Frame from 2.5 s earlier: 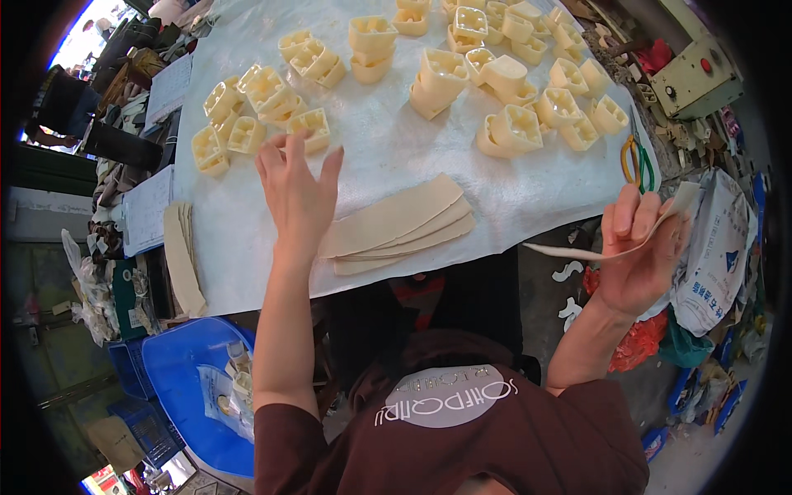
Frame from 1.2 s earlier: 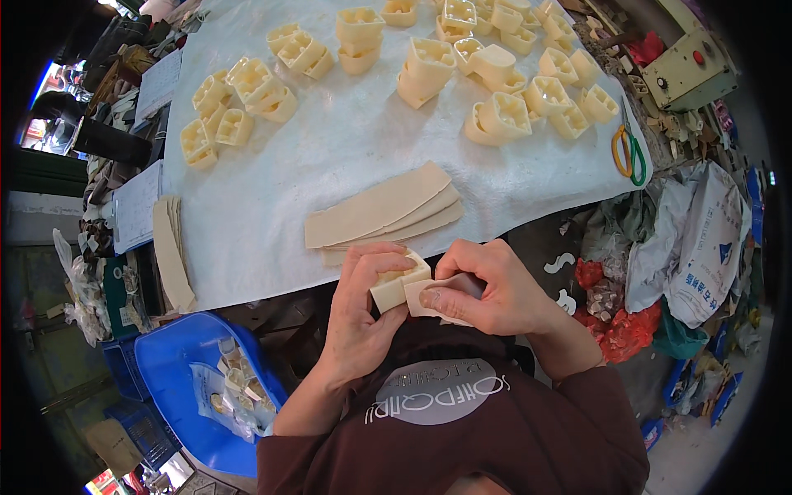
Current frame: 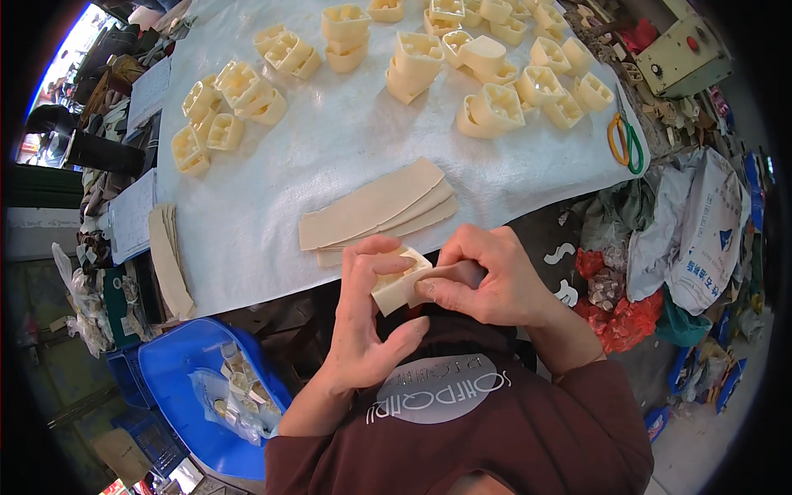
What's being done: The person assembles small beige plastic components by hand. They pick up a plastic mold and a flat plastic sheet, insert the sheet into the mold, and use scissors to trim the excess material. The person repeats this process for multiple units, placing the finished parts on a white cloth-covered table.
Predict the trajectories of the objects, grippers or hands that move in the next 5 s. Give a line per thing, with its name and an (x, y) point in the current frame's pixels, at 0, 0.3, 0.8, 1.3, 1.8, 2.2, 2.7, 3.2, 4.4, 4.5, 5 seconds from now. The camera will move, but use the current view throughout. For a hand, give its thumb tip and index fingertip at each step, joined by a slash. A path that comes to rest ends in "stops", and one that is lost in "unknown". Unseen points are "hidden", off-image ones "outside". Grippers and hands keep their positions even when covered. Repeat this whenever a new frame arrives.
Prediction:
cream plastic heel block: (398, 280) (377, 268) (397, 293) (407, 308) (413, 269) (419, 293) (424, 288) (420, 281) (429, 289) (440, 302) (407, 276)
beige covering strip: (443, 280) (423, 281) (458, 273) (456, 270) (481, 247) (480, 246) (474, 257) (463, 260) (434, 292) (440, 305) (411, 278)
left hand: (419, 309)/(409, 268) (407, 294)/(393, 263) (410, 341)/(402, 303) (407, 361)/(403, 327) (428, 316)/(400, 294) (416, 339)/(400, 296) (441, 334)/(402, 278) (458, 323)/(406, 254) (448, 312)/(417, 270) (453, 326)/(421, 283) (430, 299)/(391, 259)
right hand: (427, 287)/(448, 270) (416, 374)/(427, 339) (479, 282)/(449, 241) (453, 273)/(438, 258) (452, 270)/(439, 236) (462, 269)/(441, 258) (474, 262)/(472, 252) (456, 266)/(468, 257) (452, 305)/(428, 227) (461, 312)/(421, 237) (442, 289)/(431, 235)

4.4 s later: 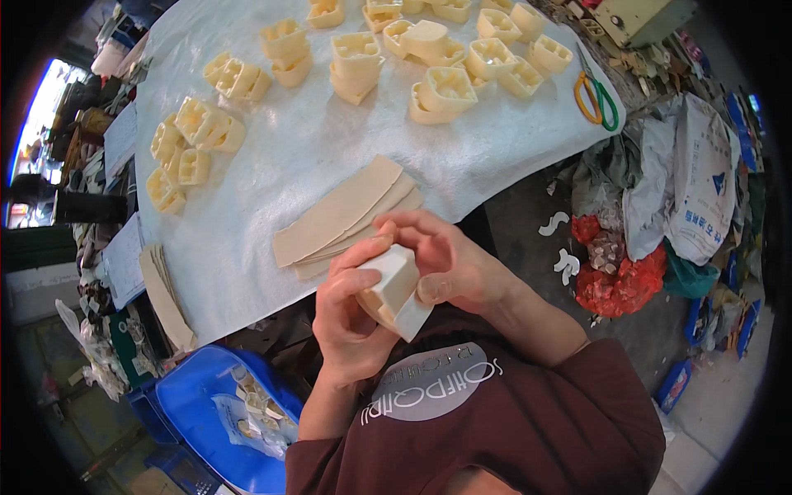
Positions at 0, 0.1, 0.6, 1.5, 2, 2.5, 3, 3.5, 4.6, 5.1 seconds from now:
cream plastic heel block: (391, 290) (402, 301) (369, 280) (386, 276) (379, 269) (367, 267) (366, 270) (362, 271) (378, 273) (382, 285)
beige covering strip: (401, 291) (408, 303) (377, 280) (397, 273) (388, 265) (377, 268) (375, 271) (368, 272) (388, 270) (396, 286)
scissors with yellow and green handles: (593, 90) (593, 90) (593, 90) (593, 90) (593, 90) (594, 88) (598, 89) (484, 282) (449, 303) (585, 155)
left hand: (423, 308)/(377, 272) (429, 322)/(382, 286) (404, 297)/(350, 265) (426, 306)/(378, 247) (404, 293)/(364, 232) (385, 300)/(351, 227) (378, 303)/(361, 225) (359, 304)/(361, 220) (380, 307)/(385, 230) (390, 317)/(391, 247)
right hand: (417, 302)/(387, 226) (426, 309)/(382, 238) (408, 287)/(389, 234) (409, 303)/(421, 276) (409, 295)/(420, 276) (599, 91)/(609, 87) (593, 91)/(606, 77) (485, 328)/(478, 239) (447, 350)/(437, 279) (561, 151)/(579, 134)

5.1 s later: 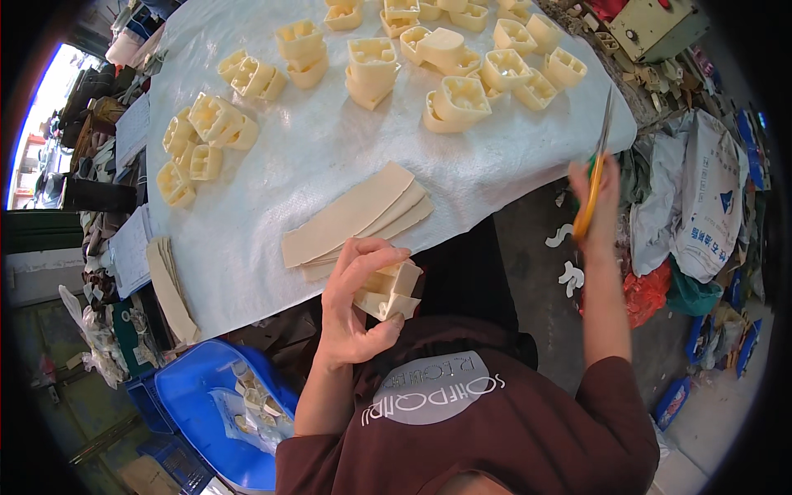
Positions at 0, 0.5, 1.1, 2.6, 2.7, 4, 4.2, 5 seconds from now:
cream plastic heel block: (389, 291) (385, 285) (385, 287) (386, 275) (386, 275) (372, 285) (374, 300) (365, 283)
scissors with yellow and green handles: (596, 171) (612, 107) stops
left hand: (395, 323)/(400, 254) (421, 314)/(382, 244) (425, 319)/(384, 266) (397, 337)/(343, 222) (397, 336)/(343, 224) (342, 282)/(362, 238) (336, 263)/(374, 238) (330, 262)/(344, 224)
right hand: (573, 166)/(592, 149) (515, 183)/(515, 165) (411, 307)/(416, 279) (394, 324)/(366, 227) (393, 321)/(367, 228) (378, 334)/(367, 248) (384, 345)/(363, 262) (389, 289)/(365, 243)

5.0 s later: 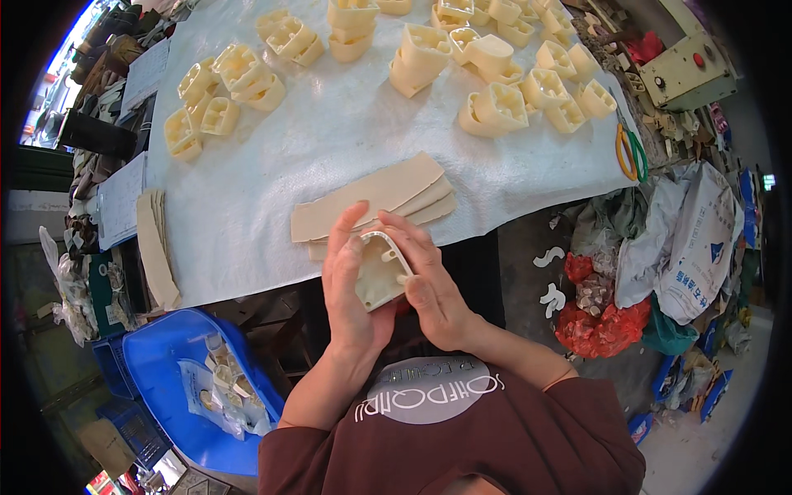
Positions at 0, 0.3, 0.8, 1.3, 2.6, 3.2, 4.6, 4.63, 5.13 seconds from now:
cream plastic heel block: (382, 270) (392, 271) (407, 248) (423, 248) (424, 271) (245, 275) hidden hidden hidden
beige covering strip: hidden hidden (410, 251) (426, 256) (424, 291) (248, 284) hidden hidden hidden
left hand: (351, 242)/(366, 206) (363, 246)/(376, 215) (408, 270)/(374, 205) (423, 274)/(410, 216) (421, 272)/(427, 233) (215, 283)/(217, 254) (313, 264)/(308, 250) stops
right hand: (411, 279)/(387, 228) (417, 270)/(396, 228) (410, 285)/(401, 223) (423, 269)/(424, 210) (441, 248)/(400, 237) (401, 242)/(401, 214) (346, 219)/(342, 220) stops

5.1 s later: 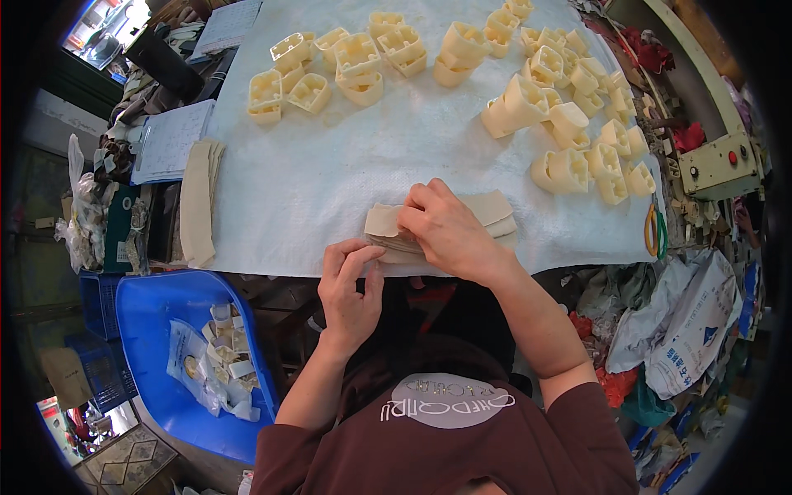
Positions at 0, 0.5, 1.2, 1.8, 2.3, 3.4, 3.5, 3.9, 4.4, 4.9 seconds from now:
beige covering strip: (436, 214) (437, 212) (437, 208) (634, 286) (617, 261) (579, 272) (573, 277) (497, 304) (484, 313) (486, 306)
cream plastic heel block: (356, 54) (356, 54) (356, 54) (356, 54) (342, 57) (403, 83) (414, 104) (445, 265) (451, 297) (462, 296)
stack of cream plastic heel blocks: (361, 85) (361, 85) (361, 85) (361, 85) (353, 82) (425, 132) stops
left hand: (374, 265)/(377, 250) (380, 266)/(387, 247) (380, 270)/(396, 241) (361, 133)/(344, 72) (361, 89)/(331, 55) (402, 100)/(399, 76) (402, 118)/(403, 82) (449, 293)/(446, 247) (440, 322)/(456, 287) (449, 326)/(465, 284)
right hand: (413, 231)/(411, 229) (412, 229)/(411, 228) (491, 180)/(484, 177) (669, 279)/(682, 255) (635, 265)/(639, 248) (593, 275)/(597, 256) (583, 278)/(591, 258) (503, 305)/(510, 293) (475, 317)/(486, 308) (483, 307)/(497, 306)

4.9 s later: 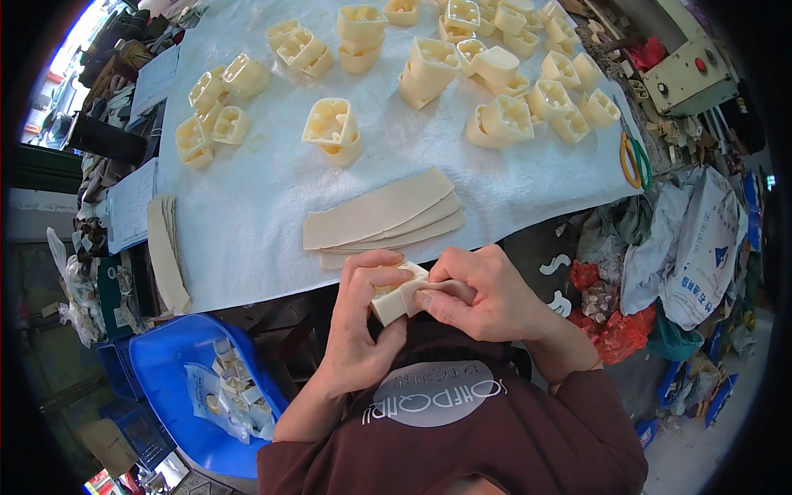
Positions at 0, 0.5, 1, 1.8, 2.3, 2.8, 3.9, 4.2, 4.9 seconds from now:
beige covering strip: (436, 293) (448, 289) (441, 285) (461, 279) (474, 257) (467, 258) (466, 264) (451, 270) (447, 292)
cream plastic heel block: (397, 292) (404, 288) (393, 287) (409, 311) (428, 304) (419, 303) (429, 282) (416, 273) (433, 292)
left hand: (404, 321)/(403, 277) (401, 315)/(406, 280) (412, 312)/(401, 283) (418, 363)/(407, 333) (445, 356)/(425, 318) (432, 345)/(410, 325) (446, 330)/(423, 269) (438, 301)/(409, 268) (445, 311)/(433, 258)
right hand: (423, 299)/(442, 293) (428, 302)/(446, 290) (440, 309)/(468, 267) (464, 280)/(448, 267) (456, 272)/(431, 260) (458, 272)/(440, 257) (458, 275)/(464, 263) (458, 266)/(459, 263) (454, 323)/(463, 290)

